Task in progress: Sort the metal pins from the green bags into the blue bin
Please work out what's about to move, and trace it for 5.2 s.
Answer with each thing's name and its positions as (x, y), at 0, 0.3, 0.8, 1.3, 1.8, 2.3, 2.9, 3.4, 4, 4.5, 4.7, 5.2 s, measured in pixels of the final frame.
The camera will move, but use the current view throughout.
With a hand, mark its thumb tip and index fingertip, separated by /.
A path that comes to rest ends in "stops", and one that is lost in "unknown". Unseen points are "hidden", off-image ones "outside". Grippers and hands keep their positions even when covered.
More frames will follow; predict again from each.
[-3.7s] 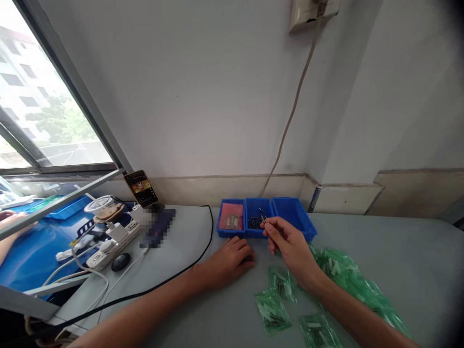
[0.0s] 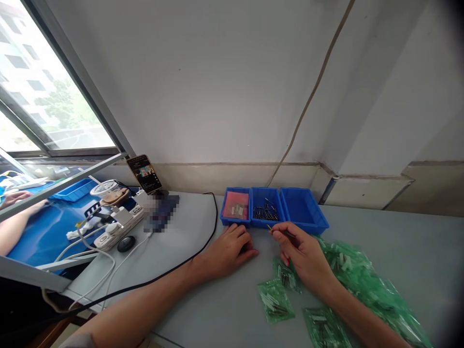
small metal pin: (270, 228) (275, 223) (275, 226) (278, 222) (270, 228) (273, 225) (273, 227) hidden hidden hidden hidden hidden
left hand: (257, 253)/(248, 250) (258, 253)/(248, 251) (257, 253)/(248, 250) (257, 252)/(248, 250) (257, 252)/(249, 251) (256, 252)/(248, 251) (256, 252)/(248, 252) (257, 251)/(247, 252) (247, 264)/(249, 254) (256, 256)/(252, 252) (257, 258)/(249, 252) (248, 254)/(251, 253)
right hand: (274, 229)/(273, 235) (279, 225)/(274, 230) (277, 227)/(276, 227) (280, 226)/(275, 227) (274, 232)/(276, 232) (276, 229)/(272, 232) (276, 229)/(272, 228) (280, 222)/(281, 234) (279, 224)/(276, 225) (266, 244)/(262, 247) (263, 251)/(259, 254) (264, 252)/(264, 256)

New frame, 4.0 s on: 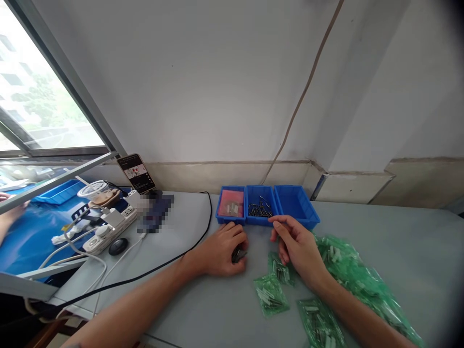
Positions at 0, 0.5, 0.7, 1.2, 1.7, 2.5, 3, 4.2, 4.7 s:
small metal pin: hidden (253, 250) (251, 250) (251, 250) (258, 237) (264, 226) (264, 226) (270, 223) (269, 224)
left hand: (243, 261)/(245, 252) (251, 253)/(247, 250) (252, 255)/(245, 249) (244, 251)/(246, 250) (249, 249)/(244, 248) stops
right hand: (273, 221)/(270, 222) (261, 241)/(257, 244) (257, 248)/(254, 250) (259, 248)/(258, 252) (265, 236)/(264, 243) (270, 229)/(266, 232) (272, 228)/(267, 230) (277, 227)/(274, 227) (275, 227)/(272, 228)

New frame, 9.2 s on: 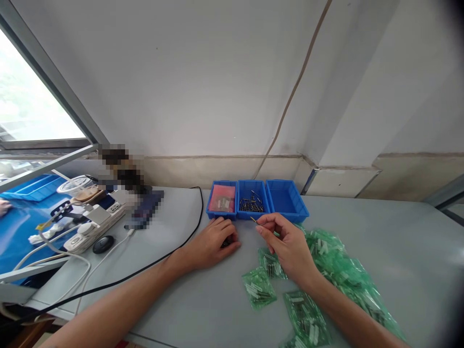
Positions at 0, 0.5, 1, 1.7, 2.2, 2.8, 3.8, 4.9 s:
small metal pin: (254, 220) (255, 220) (257, 217) (250, 228) (254, 220) (257, 220) (262, 212) hidden
left hand: (239, 244)/(234, 243) (239, 245)/(233, 243) (239, 244)/(234, 244) (239, 244)/(234, 243) (239, 244)/(234, 243) (238, 244)/(234, 243) (241, 250)/(233, 244) (244, 259)/(233, 240)
right hand: (257, 225)/(258, 224) (258, 223)/(258, 224) (262, 220)/(257, 221) (256, 231)/(245, 226) (259, 225)/(256, 226) (258, 224)/(260, 224) (263, 215)/(264, 229) (255, 231)/(249, 233)

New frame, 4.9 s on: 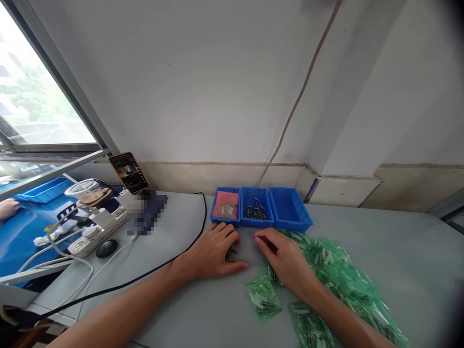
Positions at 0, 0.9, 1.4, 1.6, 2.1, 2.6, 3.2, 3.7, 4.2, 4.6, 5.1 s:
small metal pin: hidden hidden (245, 252) (245, 253) (245, 253) (246, 251) (256, 238) (258, 236) (256, 241) stops
left hand: (248, 267)/(237, 248) (242, 252)/(241, 252) stops
right hand: (259, 238)/(254, 241) (251, 252)/(250, 257) (251, 253)/(250, 257) (251, 253)/(250, 258) (252, 250)/(252, 256) (252, 250)/(250, 254) (261, 242)/(257, 244) (262, 239)/(259, 241) (261, 239)/(260, 245) stops

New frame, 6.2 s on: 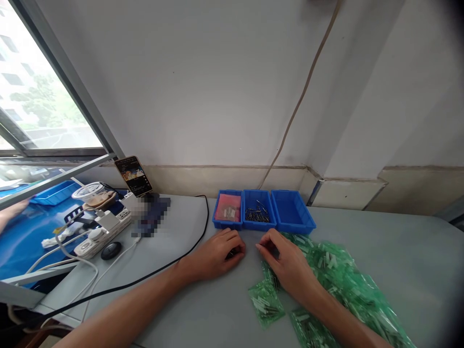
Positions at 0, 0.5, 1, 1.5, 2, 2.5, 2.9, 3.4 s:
small metal pin: (257, 245) (258, 245) (257, 241) (262, 237) stops
right hand: (260, 244)/(264, 250) (261, 245)/(266, 253) (261, 242)/(264, 250) (265, 234)/(267, 246) (266, 233)/(269, 242) (265, 234)/(267, 241) (266, 233)/(268, 243) (266, 232)/(270, 244)

